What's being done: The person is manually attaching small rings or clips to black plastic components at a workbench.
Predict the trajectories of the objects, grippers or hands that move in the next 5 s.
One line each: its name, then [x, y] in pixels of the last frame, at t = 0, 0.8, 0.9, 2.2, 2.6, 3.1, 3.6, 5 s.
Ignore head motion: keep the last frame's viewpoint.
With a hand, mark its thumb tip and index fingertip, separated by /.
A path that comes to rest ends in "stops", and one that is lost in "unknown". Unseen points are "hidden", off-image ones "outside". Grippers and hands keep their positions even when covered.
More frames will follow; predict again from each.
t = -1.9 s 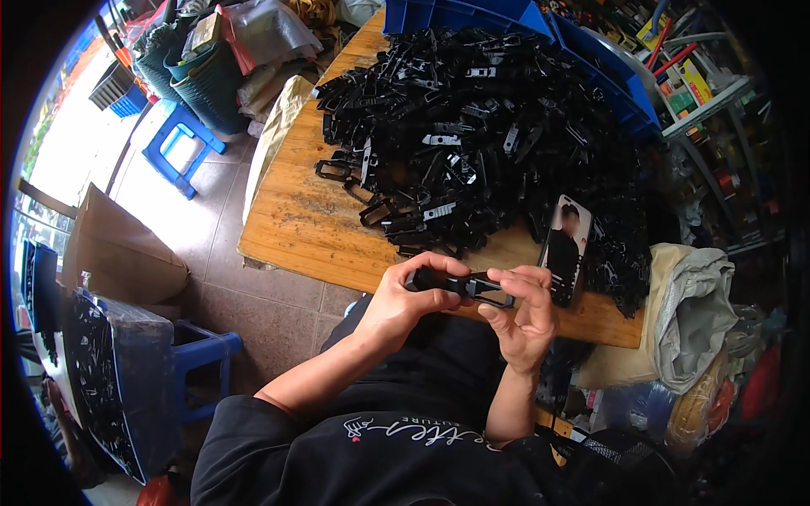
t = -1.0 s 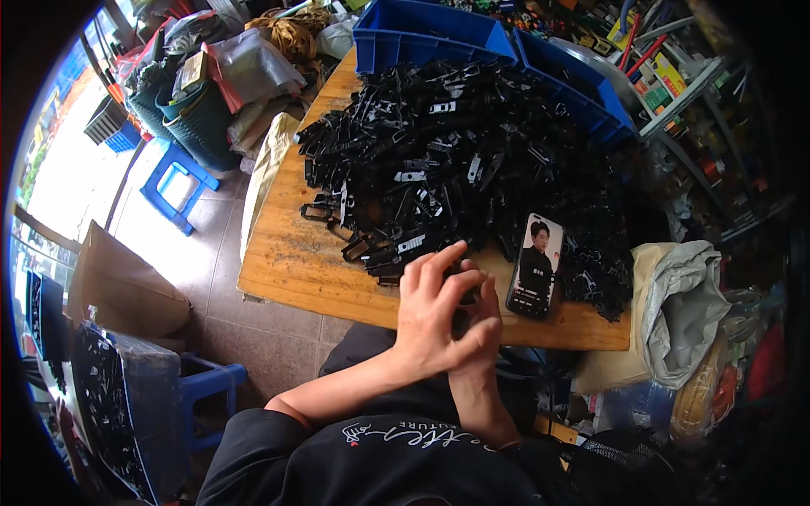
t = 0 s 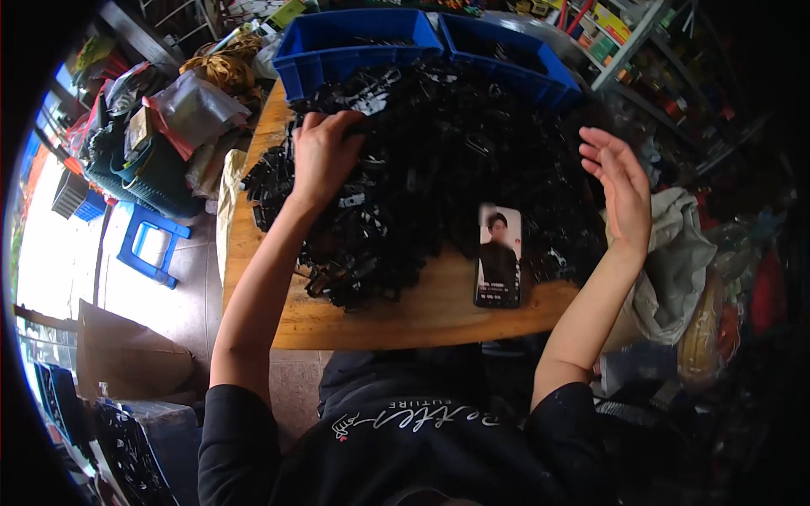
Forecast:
black plastic buckle body: hidden [418, 285] [421, 285] [407, 284] [419, 288] [405, 289] [409, 273] [395, 292]
small black clip: hidden [547, 275] [547, 275] hidden [436, 314] [435, 294] [450, 278] hidden
left hand: [357, 138]/[358, 115] [408, 285]/[411, 266] [410, 286]/[414, 268] [399, 286]/[386, 262] [417, 305]/[410, 280] [412, 294]/[401, 270] [403, 289]/[403, 262] [389, 306]/[391, 262]
right hand: [609, 147]/[594, 130] [542, 281]/[550, 270] [545, 280]/[554, 269] [457, 295]/[457, 286] [440, 315]/[440, 302] [447, 301]/[451, 291] [462, 282]/[466, 276] [413, 294]/[404, 283]

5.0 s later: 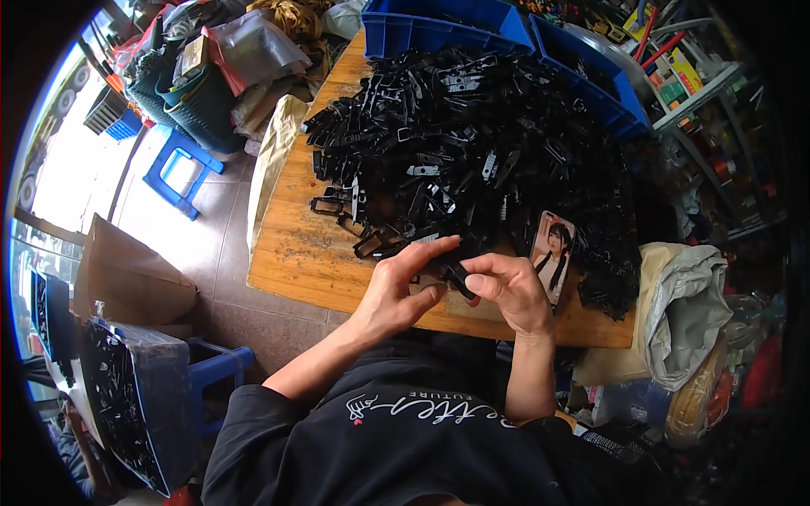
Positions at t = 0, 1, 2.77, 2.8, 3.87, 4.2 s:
black plastic buckle body: [449, 271] [412, 260] [439, 279] [436, 281] [425, 274] [438, 285]
left hand: [439, 284]/[452, 240] [414, 252]/[426, 240] [459, 294]/[460, 263] [455, 295]/[456, 266] [435, 292]/[444, 257] [451, 300]/[460, 264]
right hand: [468, 277]/[459, 264] [443, 268]/[454, 255] [474, 276]/[490, 258] [467, 279]/[484, 256] [485, 284]/[492, 272] [469, 287]/[473, 274]

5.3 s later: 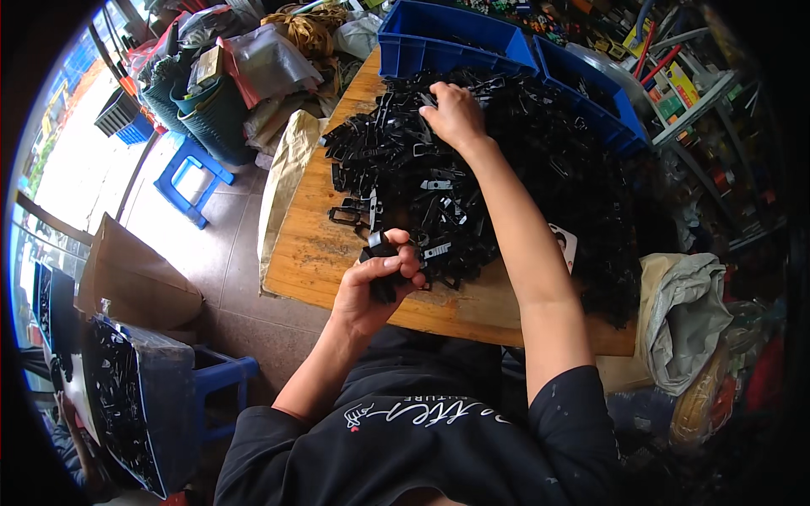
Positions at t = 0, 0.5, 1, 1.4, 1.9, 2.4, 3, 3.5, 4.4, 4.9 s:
black plastic buckle body: [381, 268] [399, 258] [430, 278] [435, 280] [435, 280] [440, 280] [437, 276] [404, 268] [426, 270] [414, 267]
black plastic buckle body: hidden [472, 211] [472, 279] [478, 286] [476, 284] [475, 286] [467, 280] [436, 266] [454, 278] [449, 283]
small black clip: hidden hidden [587, 295] [587, 295] [581, 307] [499, 280] [486, 272] hidden hidden hidden
left hand: [389, 259]/[393, 242] [425, 252]/[430, 233] [452, 276]/[451, 271] [459, 294]/[461, 276] [457, 293]/[460, 275] [464, 298]/[463, 276] [463, 294]/[460, 270] [431, 275]/[430, 255] [444, 286]/[444, 257] [445, 285]/[435, 261]
right hand: [422, 107]/[437, 88] [467, 223]/[476, 196] [586, 300]/[595, 292] [582, 299]/[590, 291] [589, 303]/[592, 299] [505, 281]/[512, 276] [484, 277]/[495, 268] [509, 232]/[519, 233] [479, 296]/[472, 273] [462, 300]/[459, 278]

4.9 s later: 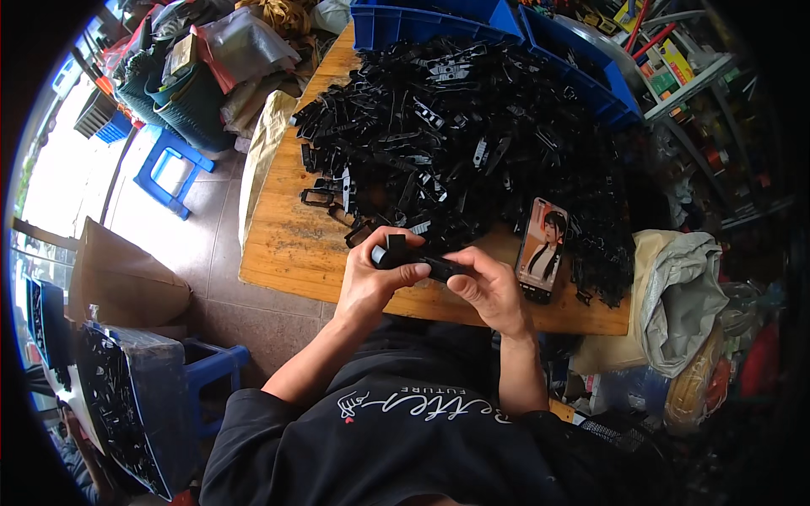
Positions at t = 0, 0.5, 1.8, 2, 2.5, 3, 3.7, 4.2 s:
black plastic buckle body: [395, 250] [421, 252] hidden hidden hidden hidden hidden hidden
black plastic buckle body: [433, 267] [451, 264] hidden hidden hidden hidden hidden hidden
black plastic buckle body: hidden hidden [369, 189] [451, 238] [454, 265] [450, 252] [434, 237] [413, 226]
black plastic buckle body: hidden hidden hidden hidden hidden hidden [509, 151] [502, 197]
small black clip: hidden hidden hidden hidden [581, 282] [484, 255] hidden hidden
left hand: [428, 269]/[418, 243] [441, 261]/[437, 239] [370, 205]/[371, 173] [443, 260]/[443, 224] [446, 261]/[454, 248] [446, 266]/[453, 236] [422, 244]/[429, 224] [395, 235]/[404, 215]
right hand: [447, 287]/[445, 261] [435, 278]/[438, 237] [618, 251]/[619, 243] [588, 285]/[593, 282] [581, 286]/[585, 286] [498, 252]/[502, 247] [499, 161]/[521, 140] [491, 206]/[512, 178]

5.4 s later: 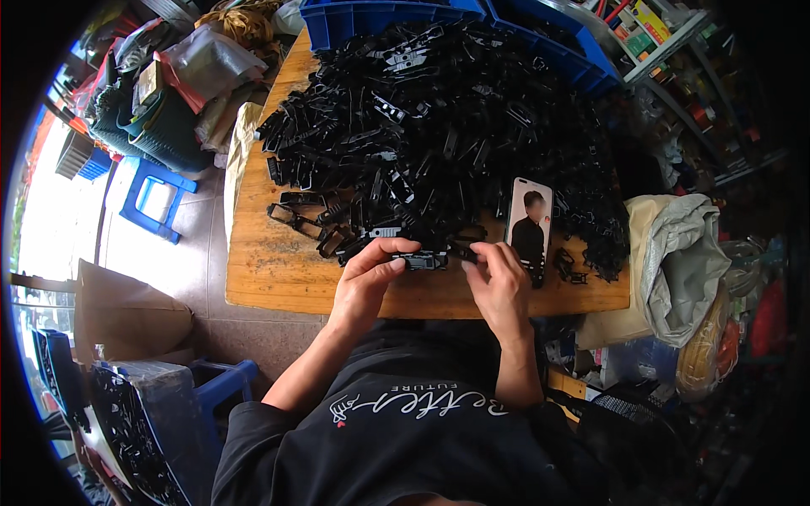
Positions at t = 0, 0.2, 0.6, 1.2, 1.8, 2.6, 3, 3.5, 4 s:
black plastic buckle body: [420, 259] [419, 258] [424, 268] [422, 256] [437, 263] [430, 270] [357, 267] [397, 279] [399, 279]
black plastic buckle body: [463, 252] [450, 291] [433, 287] [433, 287] [433, 287] [428, 287] [426, 286] [446, 294] [453, 291]
black plastic oblong ring: [468, 234] [468, 234] [470, 235] [476, 255] [454, 266] [444, 274] hidden hidden hidden
left hand: [400, 266]/[411, 247] [400, 263]/[411, 244] [407, 272]/[419, 255] [413, 270]/[417, 239] [424, 278]/[431, 242] [416, 270]/[423, 239] [353, 236]/[363, 232] [426, 288]/[430, 274] [426, 294]/[433, 272]
right hand: [472, 266]/[478, 249] [461, 296]/[465, 280] [474, 245]/[475, 235] [469, 263]/[479, 246] [459, 270]/[468, 275] [447, 287]/[439, 267] [430, 297]/[437, 279] [560, 278]/[565, 268] [578, 288]/[581, 284]

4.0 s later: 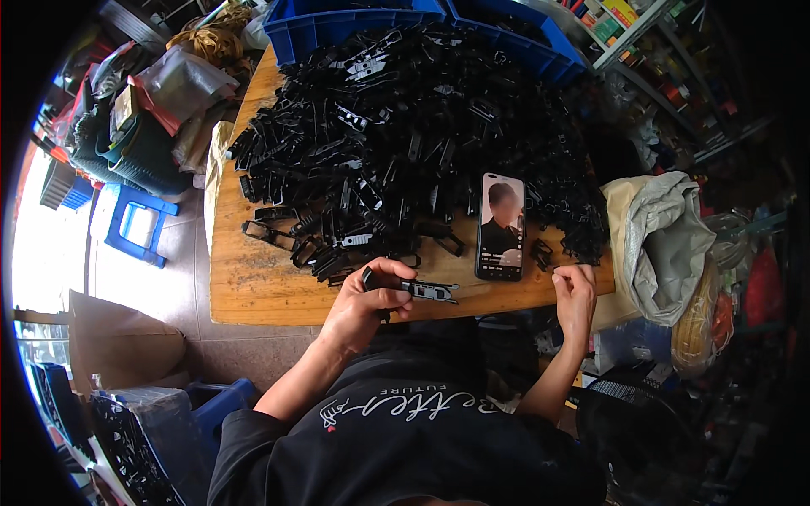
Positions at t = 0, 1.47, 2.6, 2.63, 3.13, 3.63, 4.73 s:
black plastic buckle body: [375, 283] [369, 285] [362, 284] [362, 282] [300, 277] [334, 283] [374, 286]
black plastic buckle body: [429, 291] [412, 278] [408, 286] [407, 285] [322, 287] [349, 278] [387, 285]
black plastic buckle body: hidden hidden hidden hidden [379, 153] [384, 277] [431, 289]
left hand: [402, 296]/[407, 274] [403, 289]/[401, 270] [401, 291]/[392, 263] [401, 290]/[391, 262] [310, 274]/[313, 255] [374, 290]/[371, 262] [406, 304]/[406, 283]
right hand: [559, 277]/[562, 272] [439, 258]/[451, 233] [431, 281]/[434, 269] [426, 286]/[429, 276] [372, 164]/[372, 144] [407, 281]/[407, 267] [555, 252]/[556, 256]

